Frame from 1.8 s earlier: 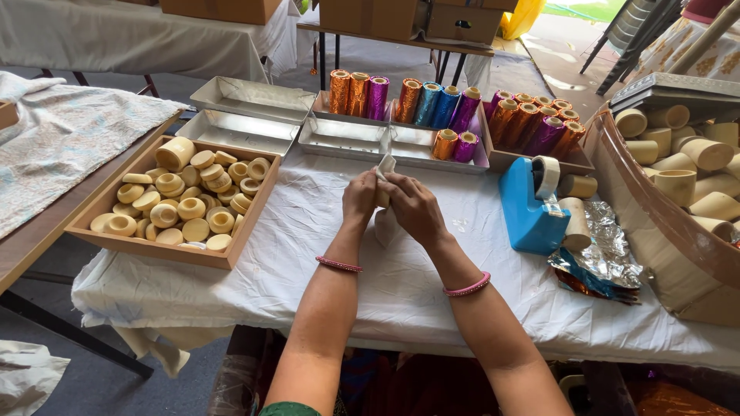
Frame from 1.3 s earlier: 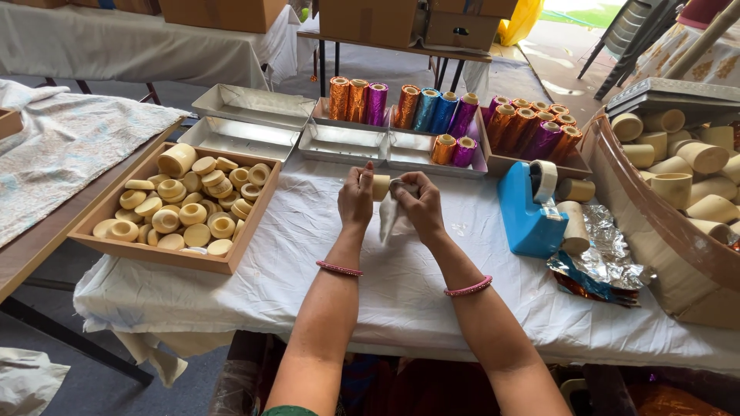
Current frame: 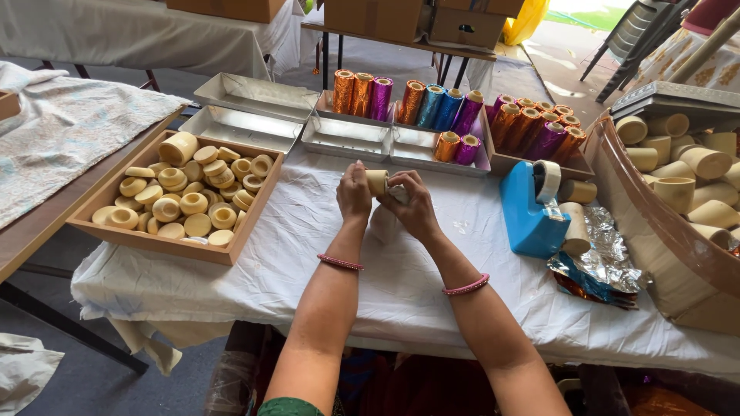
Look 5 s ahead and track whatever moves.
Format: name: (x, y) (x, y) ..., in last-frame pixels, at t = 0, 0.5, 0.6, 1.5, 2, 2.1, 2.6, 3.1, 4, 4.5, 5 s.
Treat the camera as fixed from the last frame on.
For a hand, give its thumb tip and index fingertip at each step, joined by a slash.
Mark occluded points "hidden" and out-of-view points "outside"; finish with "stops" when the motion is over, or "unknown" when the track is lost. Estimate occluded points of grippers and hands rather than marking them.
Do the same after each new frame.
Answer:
small wooden cylinder cup: (375, 183) (375, 184) (375, 188) (387, 187) stops
white wiping cloth: (395, 195) (391, 184) (385, 180) (397, 211) stops
left hand: (359, 161)/(367, 172) (358, 162)/(365, 168) (361, 162)/(367, 168) (373, 162)/(382, 177) (375, 163)/(383, 177) (376, 162)/(383, 178) (380, 165)/(385, 181) (383, 166)/(386, 180) (385, 167)/(388, 181) (380, 165)/(387, 180) (377, 166)/(387, 181)
right hand: (381, 195)/(390, 183) (391, 188)/(387, 175) (387, 191)/(378, 179) (395, 186)/(395, 171) (397, 186)/(396, 170) (398, 185)/(398, 169) (395, 186)/(393, 173) stops

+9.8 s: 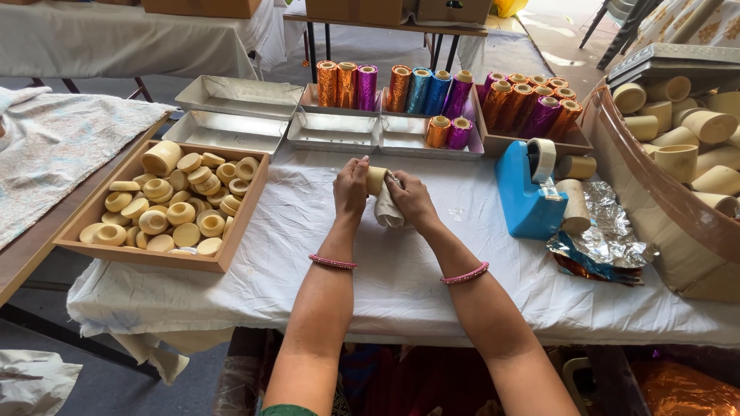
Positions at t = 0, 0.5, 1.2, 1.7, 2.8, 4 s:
white wiping cloth: (387, 208) (388, 211) (388, 208) (385, 210) (379, 180) (375, 206)
left hand: (364, 157)/(369, 173) (367, 160)/(375, 173) (368, 160)/(376, 170) (367, 159)/(373, 172) (359, 159)/(367, 175) (347, 154)/(359, 166)
right hand: (388, 177)/(387, 175) (387, 178)/(385, 165) (387, 179)/(385, 165) (387, 181)/(386, 169) (389, 169)/(386, 161) (385, 177)/(376, 163)

